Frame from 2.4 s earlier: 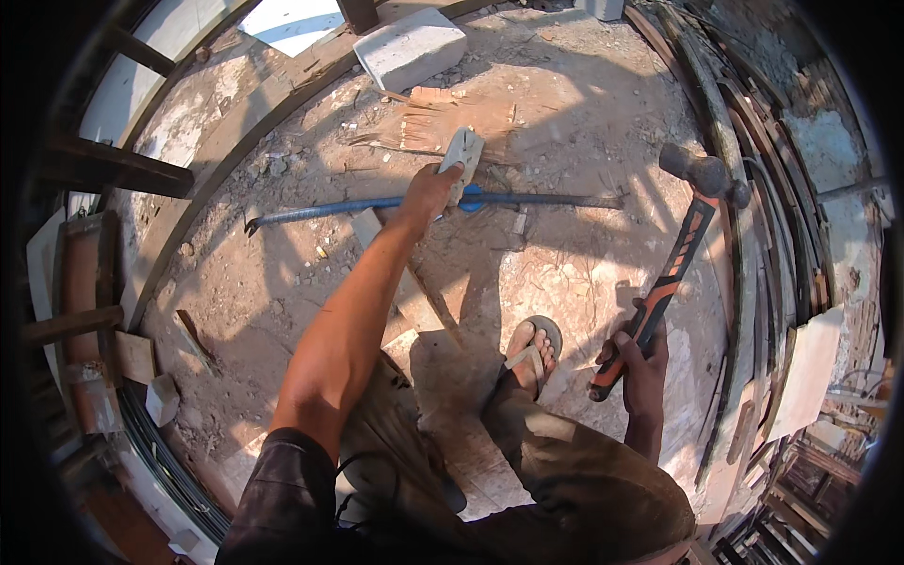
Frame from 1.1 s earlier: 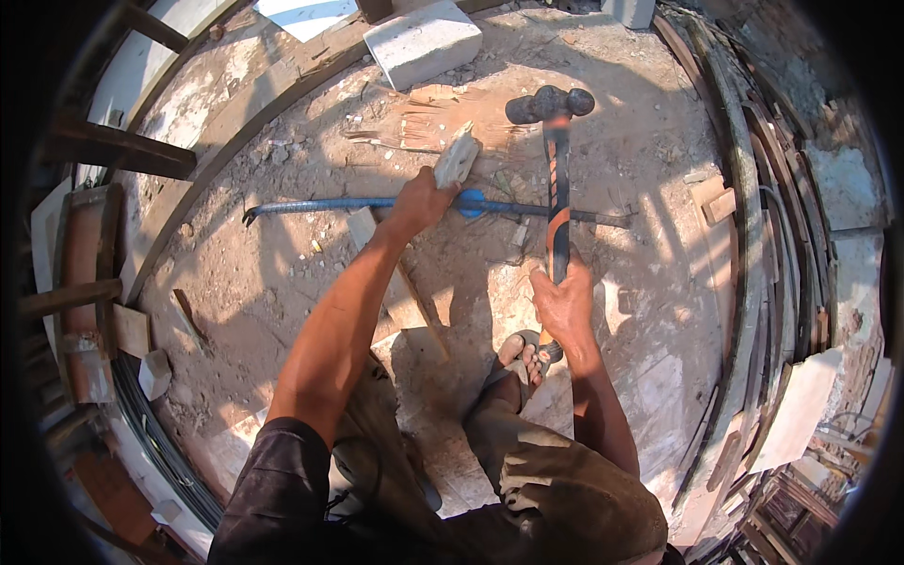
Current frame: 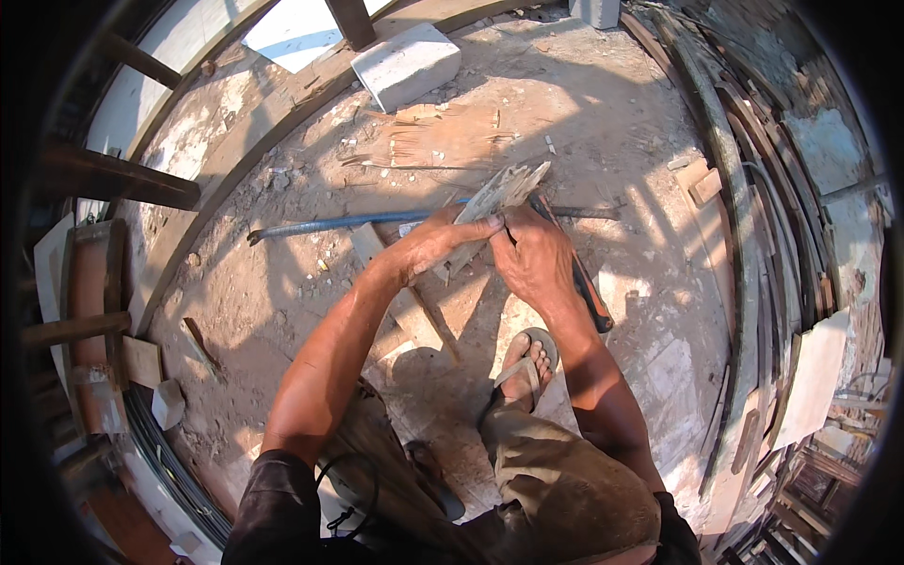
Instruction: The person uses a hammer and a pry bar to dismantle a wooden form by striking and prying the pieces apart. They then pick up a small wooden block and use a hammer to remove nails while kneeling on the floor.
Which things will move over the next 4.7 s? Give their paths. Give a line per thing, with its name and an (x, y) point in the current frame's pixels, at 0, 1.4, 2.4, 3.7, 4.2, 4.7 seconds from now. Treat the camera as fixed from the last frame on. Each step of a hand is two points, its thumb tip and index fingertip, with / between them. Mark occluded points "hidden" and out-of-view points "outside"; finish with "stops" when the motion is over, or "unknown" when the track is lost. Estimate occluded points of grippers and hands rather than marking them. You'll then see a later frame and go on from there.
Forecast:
small weathered wooden block: (490, 209) (377, 181) (351, 205) (339, 190) (411, 186) (413, 205)
ball-peen hammer with black and orange handle: (576, 268) (557, 235) (479, 228) (485, 234) (543, 276) (522, 241)
left hand: (499, 217)/(490, 220) (391, 169)/(369, 173) (349, 192)/(314, 209) (333, 177)/(341, 180) (389, 189)/(390, 191) (395, 205)/(391, 206)
right hand: (503, 225)/(511, 222) (556, 258)/(565, 233) (460, 236)/(462, 238) (467, 234)/(477, 244) (529, 270)/(533, 280) (506, 242)/(510, 250)

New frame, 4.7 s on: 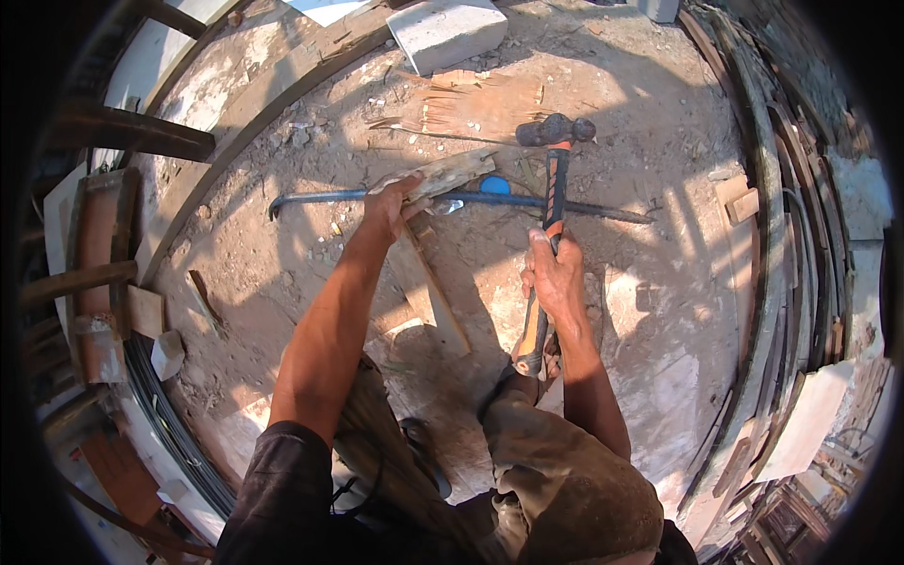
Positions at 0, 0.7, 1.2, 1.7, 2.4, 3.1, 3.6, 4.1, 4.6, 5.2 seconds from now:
small weathered wooden block: (438, 177) (431, 176) (431, 168) (439, 156) (443, 153) (432, 157) (434, 154) (433, 155) (429, 160) (445, 160)
ball-peen hammer with black and orange handle: (551, 233) (543, 233) (558, 211) (563, 195) (556, 225) (557, 214) (571, 190) (579, 173) (562, 202) (563, 228)
left hand: (419, 175)/(415, 176) (416, 173)/(406, 176) (420, 163)/(408, 164) (434, 151)/(412, 140) (435, 147)/(414, 152) (422, 150)/(397, 166) (425, 147)/(400, 163) (424, 147)/(395, 166) (420, 152)/(393, 170) (434, 152)/(412, 171)
right hand: (534, 232)/(536, 241) (527, 238)/(533, 247) (539, 227)/(546, 225) (562, 213)/(570, 204) (545, 240)/(554, 235) (548, 233)/(557, 228) (549, 208)/(553, 203) (554, 196)/(558, 196) (547, 218)/(549, 222) (558, 225)/(563, 230)

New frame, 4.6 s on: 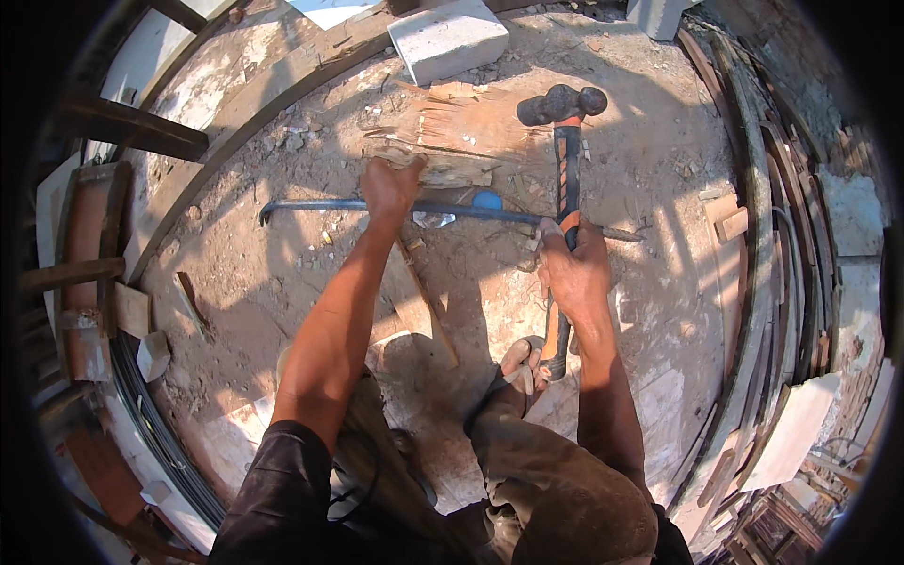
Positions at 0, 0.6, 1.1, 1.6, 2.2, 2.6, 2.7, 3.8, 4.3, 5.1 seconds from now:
small weathered wooden block: (431, 168) (446, 169) (434, 152) (421, 132) (431, 147) (338, 116) (266, 108) (319, 127) (303, 129) (306, 111)
ball-peen hammer with black and orange handle: (568, 223) (565, 248) (582, 293) (642, 317) (636, 324) stops
long blue pry bar: (452, 209) (452, 209) (452, 209) (452, 209) (456, 207) (457, 211) (477, 219) (484, 242) (475, 228) (479, 213)
left hand: (422, 159)/(394, 176) (436, 160)/(412, 177) (406, 164)/(420, 160) (394, 130)/(412, 134) (409, 167)/(434, 171) (321, 117)/(363, 132) (264, 117)/(299, 114) (301, 127)/(323, 140) (283, 129)/(304, 139) (306, 100)/(329, 111)
right hand: (547, 234)/(549, 239) (557, 242)/(563, 247) (568, 292)/(569, 301) (629, 336)/(642, 330) (499, 221)/(505, 192) (510, 227)/(510, 207) (503, 232)/(516, 222) (614, 361)/(621, 383) (608, 347)/(625, 372) (591, 361)/(595, 389)

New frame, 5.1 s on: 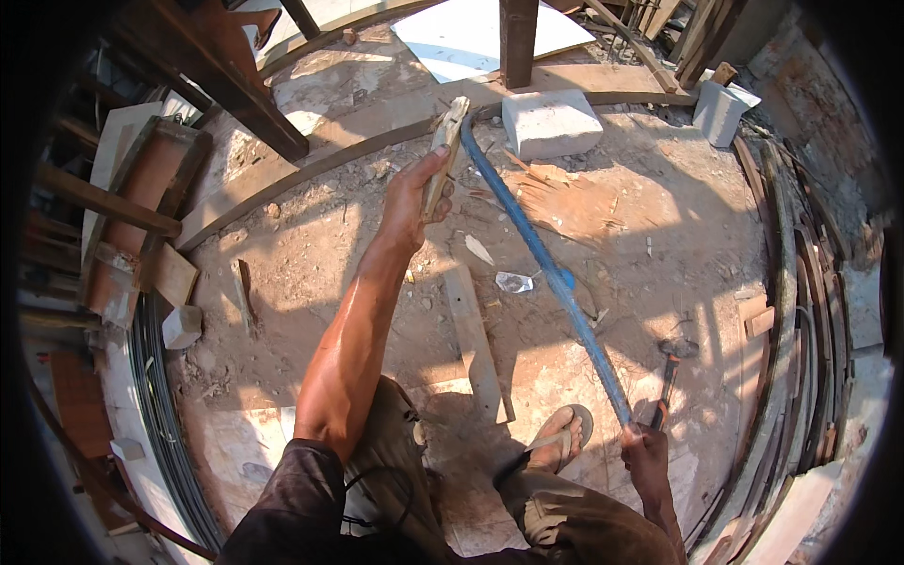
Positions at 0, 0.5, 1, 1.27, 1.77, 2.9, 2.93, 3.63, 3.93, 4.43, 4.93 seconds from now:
small weathered wooden block: (442, 158) (554, 257) (558, 278) (556, 279) (563, 282) (565, 279) (565, 277) (560, 279) (572, 273) (569, 278) (577, 273)
long blue pry bar: (558, 285) (663, 371) (645, 406) (641, 400) (648, 391) (607, 388) (606, 388) (606, 383) (620, 383) (664, 388) (651, 369)
left hand: (441, 148)/(452, 164) (540, 254)/(544, 266) (523, 205)/(508, 195) (549, 209)/(540, 192) (561, 212)/(550, 203) (558, 208)/(566, 178) (557, 208)/(565, 178) (556, 211)/(556, 174) (575, 204)/(580, 163) (569, 208)/(567, 172) (556, 213)/(555, 180)
right hand: (628, 426)/(627, 451) (724, 482)/(732, 498) (678, 487)/(691, 498) (677, 491)/(689, 501) (681, 480)/(696, 492) (631, 464)/(641, 473) (630, 465)/(641, 473) (635, 454)/(646, 461) (634, 454)/(644, 459) (673, 479)/(690, 497) (676, 455)/(692, 469)

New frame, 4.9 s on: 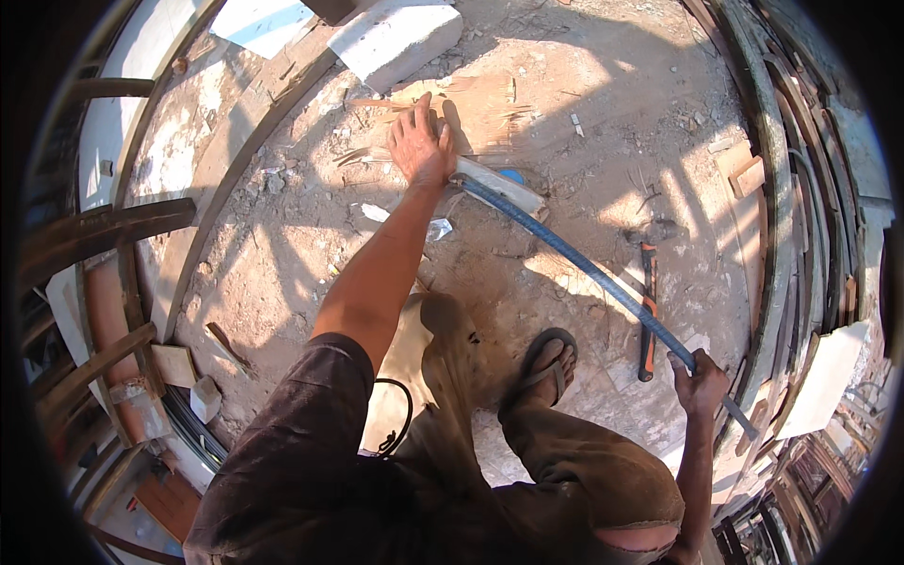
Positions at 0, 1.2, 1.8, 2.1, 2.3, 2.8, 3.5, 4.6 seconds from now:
small weathered wooden block: (494, 189) (517, 129) (424, 183) (421, 230) (430, 229) (398, 285) (408, 285) (406, 281)
ball-peen hammer with black and orange handle: (650, 299) (650, 299) (650, 299) (650, 299) (650, 299) (648, 292) (499, 330) (517, 336)
long blue pry bar: (610, 285) (606, 296) (577, 336) (581, 321) (587, 335) (554, 332) stops
left hand: (447, 128)/(426, 96) (506, 164)/(506, 160) (436, 215)/(409, 186) (419, 263)/(398, 227) (423, 264)/(401, 226) (392, 321)/(370, 286) (395, 319)/(380, 295) (405, 320)/(386, 292)
right hand: (673, 356)/(694, 368) (619, 413)/(613, 438) (613, 408)/(616, 431) (612, 387)/(620, 400) (629, 378)/(639, 378) (642, 302)/(658, 289) (504, 349)/(521, 323) (507, 353)/(527, 323)

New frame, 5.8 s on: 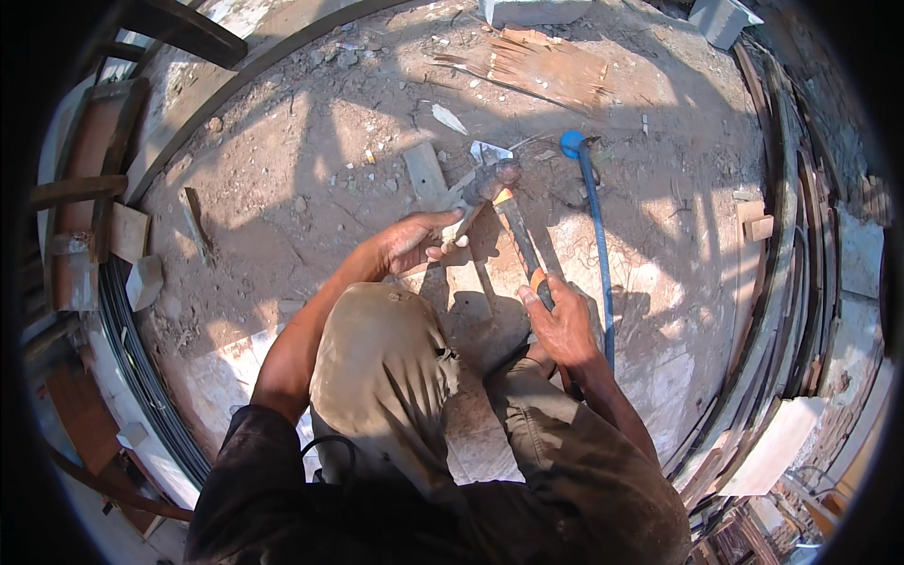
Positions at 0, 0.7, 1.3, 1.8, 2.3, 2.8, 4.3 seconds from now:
small weathered wooden block: (463, 215) (463, 205) (473, 210) (443, 196) (445, 198) (480, 214) (420, 224)
ball-peen hammer with black and orange handle: (535, 275) (577, 244) (565, 266) (669, 285) (658, 329) stops
long blue pry bar: (606, 278) (606, 278) (606, 278) (606, 278) (606, 278) (606, 278) (635, 262)
left hand: (459, 205)/(470, 222) (457, 205)/(447, 226) (471, 219)/(454, 230) (406, 223)/(420, 186) (436, 241)/(419, 197) (477, 244)/(457, 224) (393, 247)/(405, 198)
right hand: (528, 291)/(540, 276) (552, 270)/(575, 246) (553, 286)/(562, 277) (652, 293)/(655, 297) (646, 323)/(665, 316) (533, 223)/(532, 221) (643, 386)/(642, 379)

